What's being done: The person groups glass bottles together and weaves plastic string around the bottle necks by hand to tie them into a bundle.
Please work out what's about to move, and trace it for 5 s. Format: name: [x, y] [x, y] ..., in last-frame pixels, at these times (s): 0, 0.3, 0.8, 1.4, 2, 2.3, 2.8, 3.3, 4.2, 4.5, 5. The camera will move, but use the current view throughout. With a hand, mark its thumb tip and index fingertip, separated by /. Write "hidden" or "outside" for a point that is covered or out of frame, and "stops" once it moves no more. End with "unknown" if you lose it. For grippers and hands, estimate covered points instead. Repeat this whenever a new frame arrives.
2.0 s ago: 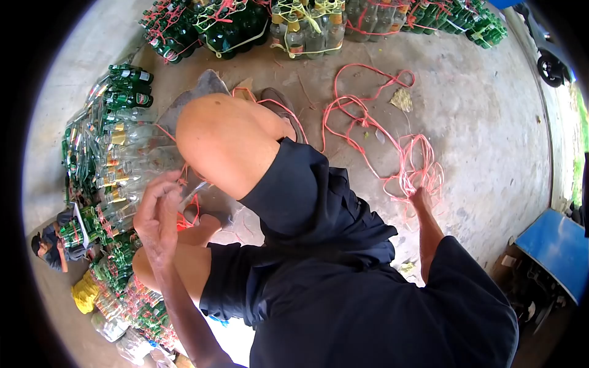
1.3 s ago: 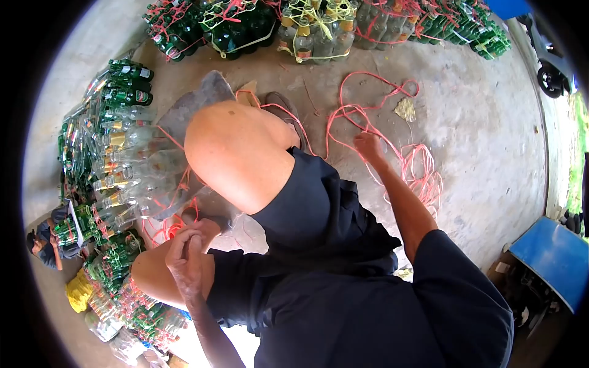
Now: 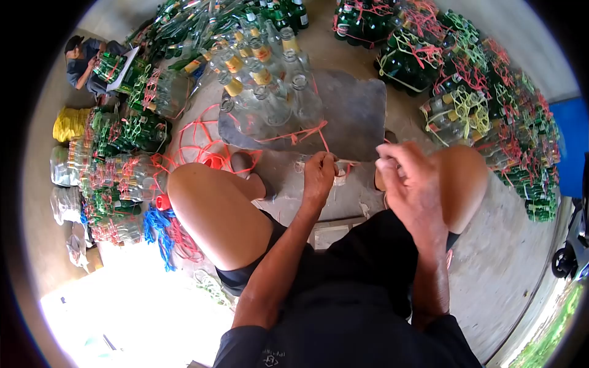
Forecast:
red plastic string: [321, 136] [318, 137] [315, 138] [321, 143] [318, 146] [308, 141] [347, 188] stops
left hand: [332, 156]/[338, 161] [319, 152]/[324, 158] [320, 156]/[325, 161] [285, 202]/[285, 188] [241, 150]/[245, 137] [249, 112]/[243, 95] [274, 98]/[265, 92] [275, 102]/[264, 96] [270, 107]/[260, 96] [267, 109]/[257, 100] [266, 110]/[257, 100]
right hand: [386, 163]/[386, 149] [364, 141]/[364, 130] [318, 147]/[323, 156] [321, 166]/[323, 170] [336, 193]/[335, 181] [351, 172]/[349, 158] [374, 160]/[374, 149] [375, 155]/[376, 145] [254, 46]/[246, 28] [249, 53]/[248, 39] [248, 48]/[253, 35]

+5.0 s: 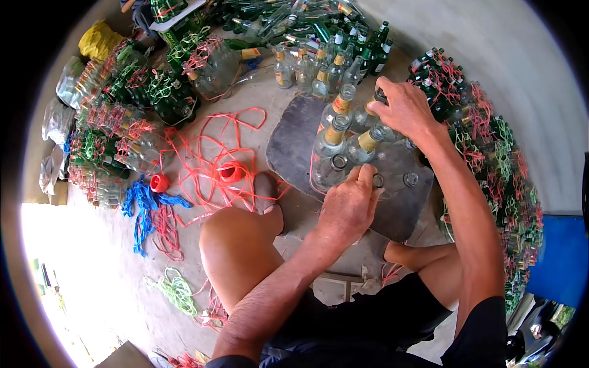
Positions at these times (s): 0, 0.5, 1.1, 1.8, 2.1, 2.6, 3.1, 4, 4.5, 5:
clear bottle with gold neck and red label: [320, 84] [320, 84] [320, 84] [320, 84] [320, 84] [320, 84] [320, 84] [320, 82] [343, 85] [431, 70]
clear bottle with gold neck label: [365, 144] [365, 144] [363, 145] [364, 138] [363, 137] [366, 128] stops
left hand: [375, 191]/[370, 175] [377, 191]/[371, 174] [377, 190]/[371, 174] [376, 190]/[371, 174] [376, 191]/[370, 174] [372, 194]/[370, 169] [364, 206]/[368, 170] [361, 196]/[365, 166] [360, 201]/[367, 167] [373, 188]/[373, 171]
right hand: [375, 104]/[384, 92] [375, 103]/[384, 90] [372, 139]/[380, 125] [372, 128]/[382, 121] [369, 131]/[378, 118] [373, 64]/[373, 57] [338, 69]/[323, 56] [330, 76]/[321, 65] [354, 77]/[357, 73] [466, 62]/[467, 61]

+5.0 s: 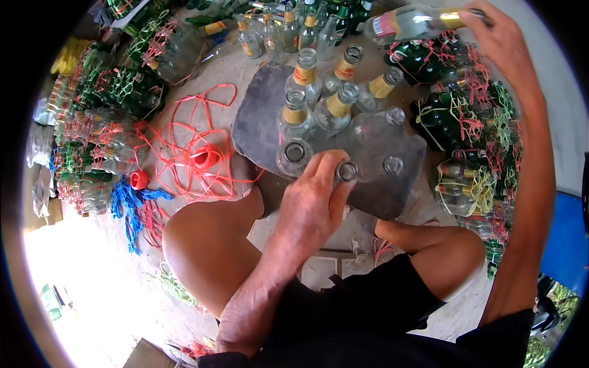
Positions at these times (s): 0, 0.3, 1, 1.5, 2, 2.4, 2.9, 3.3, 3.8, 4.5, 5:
red plastic string: [381, 248] [381, 248] [381, 248] [381, 248] [381, 248] [381, 248] [381, 248] [381, 248] [381, 248] [381, 248] [348, 199]
clear bottle with gold neck and red label: [419, 23] [507, 64] [431, 171] [382, 157] [378, 167] [360, 167] [341, 156] [340, 155] [338, 142] [343, 142] [343, 142]
left hand: [345, 180]/[343, 158] [346, 182]/[341, 161] [343, 191]/[336, 167] [343, 193]/[335, 169] [344, 196]/[334, 171] [344, 200]/[333, 177] [341, 201]/[333, 179] [342, 202]/[332, 179] [350, 199]/[340, 175] [354, 202]/[343, 181] [352, 203]/[347, 183]

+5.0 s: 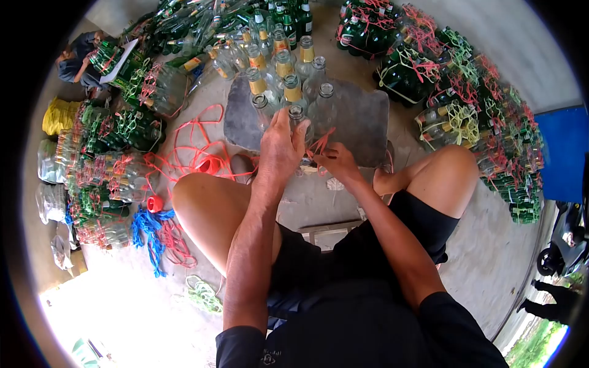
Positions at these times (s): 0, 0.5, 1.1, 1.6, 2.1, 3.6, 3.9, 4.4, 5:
red plastic string: [320, 144] [328, 141] [333, 132] [336, 113] [317, 93] [331, 104] [331, 108] [324, 115] [350, 107]
left hand: [304, 123]/[295, 111] [305, 123]/[294, 116] [303, 136]/[295, 121] [337, 123]/[311, 96] [327, 104]/[315, 90] [333, 117]/[311, 92] [326, 134]/[316, 105] [328, 135]/[333, 122] [310, 124]/[317, 125]
right hand: [316, 156]/[324, 147] [337, 152]/[335, 157] [357, 125]/[356, 129] [343, 101]/[354, 103] [318, 79]/[330, 77] [342, 119]/[345, 119] [342, 126]/[343, 123] [345, 142]/[349, 141] [421, 90]/[426, 95]

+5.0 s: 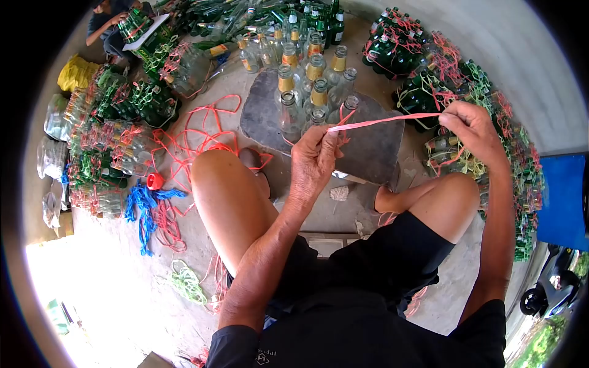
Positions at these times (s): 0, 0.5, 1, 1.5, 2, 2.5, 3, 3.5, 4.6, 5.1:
red plastic string: [377, 121] [386, 115] [371, 75] [303, 35] [275, 60] [281, 86] [319, 125] [322, 123] stops
left hand: [335, 130]/[341, 133] [323, 127]/[334, 133] [318, 127]/[330, 132] [293, 120]/[310, 127] [283, 115]/[300, 122] [285, 111]/[300, 121] [288, 111]/[301, 120] [297, 118]/[308, 131] [348, 122]/[347, 113] [347, 120]/[336, 106]
right hand: [443, 118]/[446, 123] [472, 112]/[473, 119] [452, 63]/[451, 72] [342, 17]/[348, 23] [298, 31]/[304, 30] [326, 37]/[332, 44] [353, 61]/[356, 66] [365, 85]/[364, 82] [358, 110]/[357, 107] [358, 119]/[357, 118]

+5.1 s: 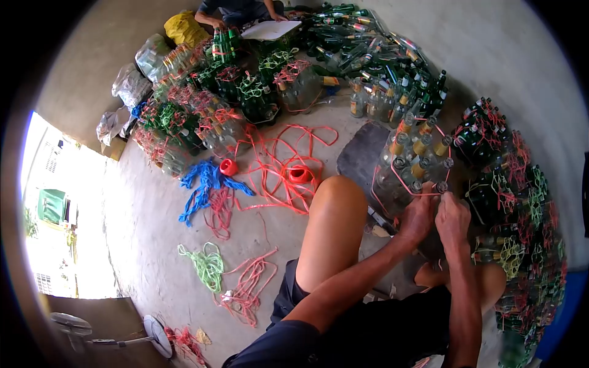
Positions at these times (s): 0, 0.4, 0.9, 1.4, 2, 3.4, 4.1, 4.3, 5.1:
left hand: [435, 198]/[430, 183] [434, 198]/[430, 183] [433, 198]/[429, 180] [432, 200]/[430, 183] [433, 201]/[431, 184] [435, 200]/[435, 190] [429, 204]/[431, 196] [434, 198]/[431, 187] [435, 198]/[431, 183]
right hand: [443, 200]/[443, 199] [443, 200]/[443, 199] [443, 201]/[443, 203] [443, 202]/[443, 203] [442, 205]/[443, 207] [440, 211]/[441, 210] [439, 196]/[438, 195] [439, 186]/[440, 185] [436, 180]/[439, 176]

